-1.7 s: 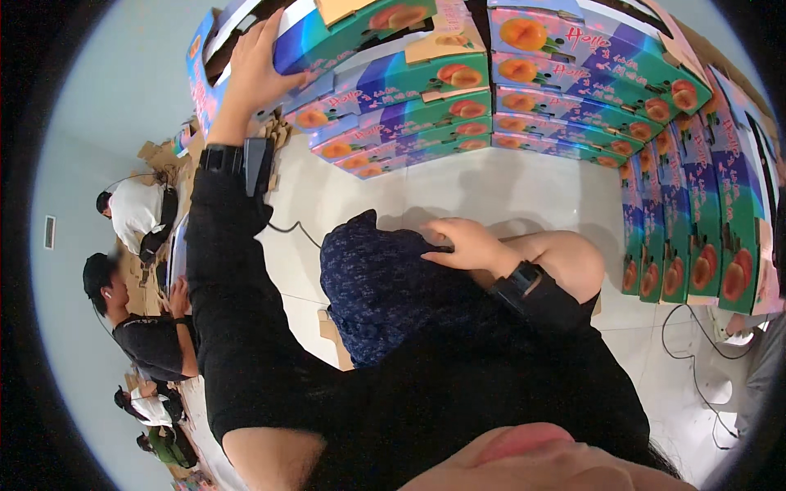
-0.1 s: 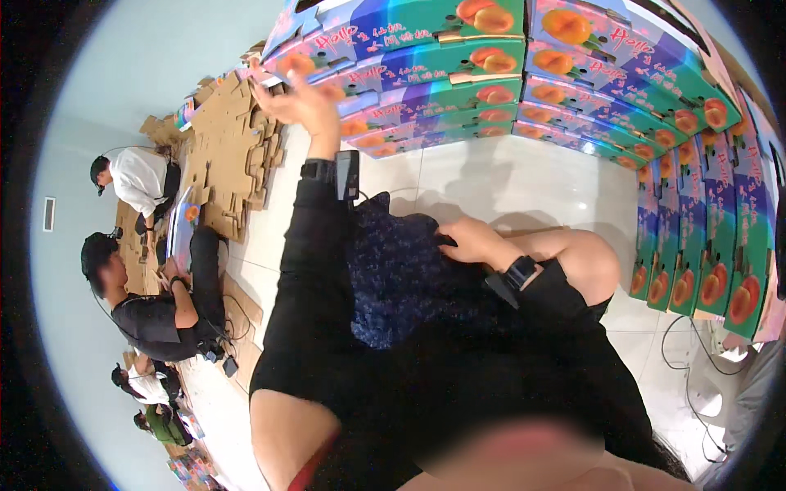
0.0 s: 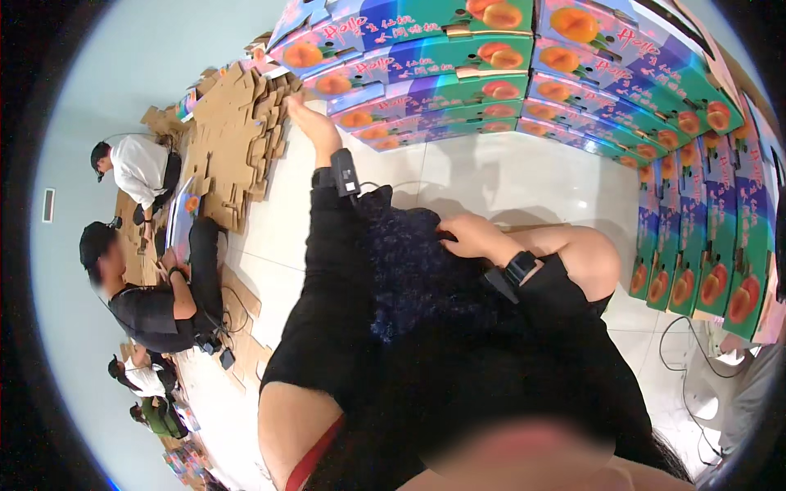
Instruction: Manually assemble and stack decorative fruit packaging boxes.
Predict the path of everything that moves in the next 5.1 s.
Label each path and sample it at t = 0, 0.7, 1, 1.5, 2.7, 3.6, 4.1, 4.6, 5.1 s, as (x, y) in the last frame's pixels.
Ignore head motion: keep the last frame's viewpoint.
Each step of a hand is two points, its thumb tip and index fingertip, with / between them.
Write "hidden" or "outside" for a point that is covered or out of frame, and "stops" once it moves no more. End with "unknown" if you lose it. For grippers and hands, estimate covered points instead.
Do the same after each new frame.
left hand: (313, 91)/(292, 94) (358, 90)/(332, 90) (359, 95)/(330, 97) (397, 98)/(327, 103) (386, 105)/(325, 107) (528, 242)/(524, 226) stops
right hand: (451, 242)/(451, 232) (457, 241)/(455, 236) (457, 242)/(452, 236) (459, 242)/(458, 237) (460, 234)/(458, 228) (609, 162)/(638, 147) (661, 23)/(686, 19) (644, 31)/(659, 26) (648, 28)/(663, 23)

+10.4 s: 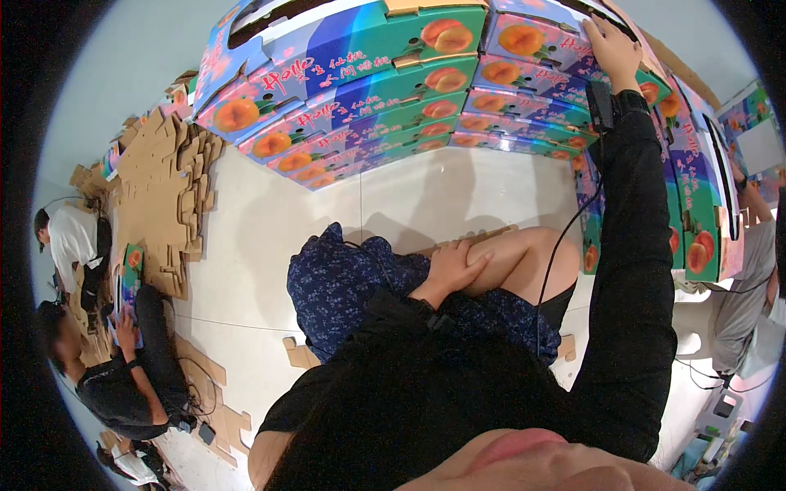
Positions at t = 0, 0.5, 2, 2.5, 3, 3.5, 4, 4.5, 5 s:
colorful peach gift box: (752, 135) (752, 135) hidden (650, 36) (575, 30) (568, 48) (584, 41) stops
left hand: (488, 256)/(469, 240) (481, 254)/(465, 244) (480, 248)/(464, 243) (477, 246)/(464, 242) (478, 249)/(463, 247) (472, 246)/(460, 244) (475, 244)/(461, 244) (478, 241)/(457, 239) (394, 158)/(394, 157)
right hand: (585, 25)/(595, 14) (578, 32)/(577, 14) unknown

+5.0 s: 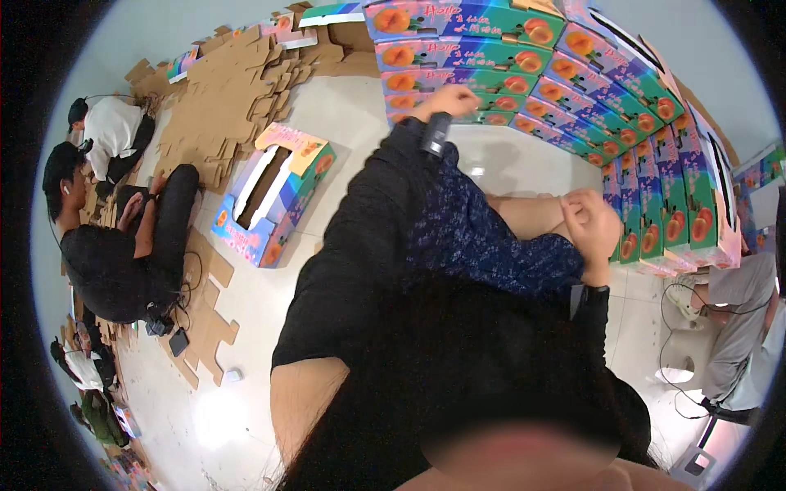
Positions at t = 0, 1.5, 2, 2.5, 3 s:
colorful peach gift box: (273, 195) (279, 139) (322, 88) (377, 96) (402, 107)
left hand: (482, 104)/(479, 107) (303, 191)/(267, 178) (320, 192)/(291, 164) (369, 208)/(361, 166) (392, 204)/(408, 148)
right hand: (570, 205)/(576, 206) (577, 203)/(584, 203) (496, 174)/(504, 145) (461, 186)/(464, 139) (487, 192)/(483, 172)

